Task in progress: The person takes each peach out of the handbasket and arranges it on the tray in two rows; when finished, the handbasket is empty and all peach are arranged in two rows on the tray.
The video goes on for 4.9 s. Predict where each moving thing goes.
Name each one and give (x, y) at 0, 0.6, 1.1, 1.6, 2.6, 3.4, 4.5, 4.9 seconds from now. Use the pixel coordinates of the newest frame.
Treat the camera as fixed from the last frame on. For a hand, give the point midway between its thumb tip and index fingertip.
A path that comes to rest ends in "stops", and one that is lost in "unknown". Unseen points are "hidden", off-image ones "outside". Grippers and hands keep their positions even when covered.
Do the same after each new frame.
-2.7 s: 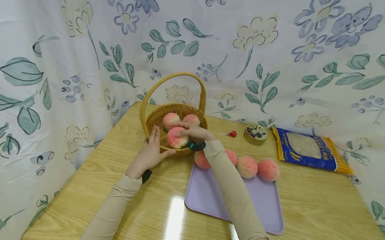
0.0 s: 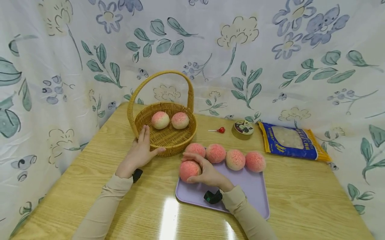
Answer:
right hand: (181, 167) (178, 172) (180, 173) (176, 172) (178, 129) (172, 111) (166, 119) (166, 124)

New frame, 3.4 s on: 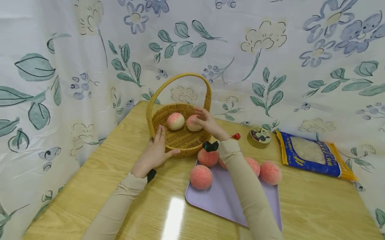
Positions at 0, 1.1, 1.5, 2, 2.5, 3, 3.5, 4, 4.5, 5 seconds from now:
pink and cream peach: (194, 123) (191, 124) (190, 126) (189, 127) (193, 120) (206, 121) (220, 137) (230, 151) (230, 163) (225, 173)
right hand: (189, 113) (182, 121) (181, 125) (179, 125) (183, 116) (198, 115) (212, 129) (222, 145) (220, 160) (215, 173)

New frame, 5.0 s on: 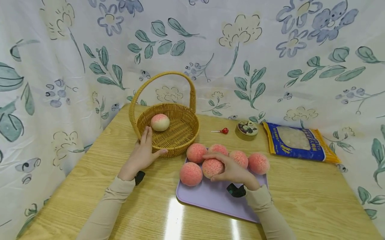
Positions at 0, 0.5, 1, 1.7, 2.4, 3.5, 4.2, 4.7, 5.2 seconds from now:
right hand: (203, 169) (201, 173) (202, 170) (206, 151) (189, 127) (172, 125) (167, 136) (171, 118) (165, 121)

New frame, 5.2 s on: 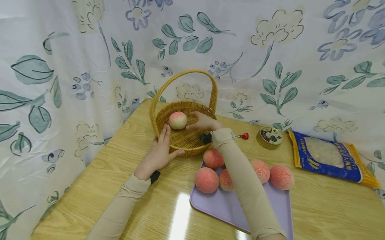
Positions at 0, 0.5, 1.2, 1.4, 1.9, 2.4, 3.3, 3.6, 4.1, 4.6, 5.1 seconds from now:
pink and cream peach: (177, 121) (178, 120) (172, 121) (167, 123) (170, 124) (180, 122) (220, 121) (234, 129) (248, 144) (258, 162) (259, 174)
right hand: (184, 121) (175, 118) (165, 119) (161, 121) (161, 122) (171, 120) (212, 117) (224, 125) (238, 140) (248, 158) (248, 171)

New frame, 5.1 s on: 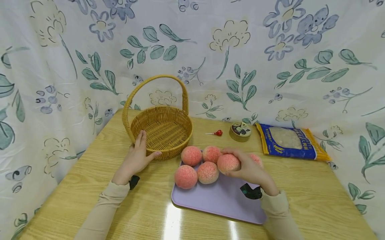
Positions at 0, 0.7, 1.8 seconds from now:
pink and cream peach: (229, 164) (229, 170) (229, 175)
right hand: (219, 163) (219, 170) (220, 177)

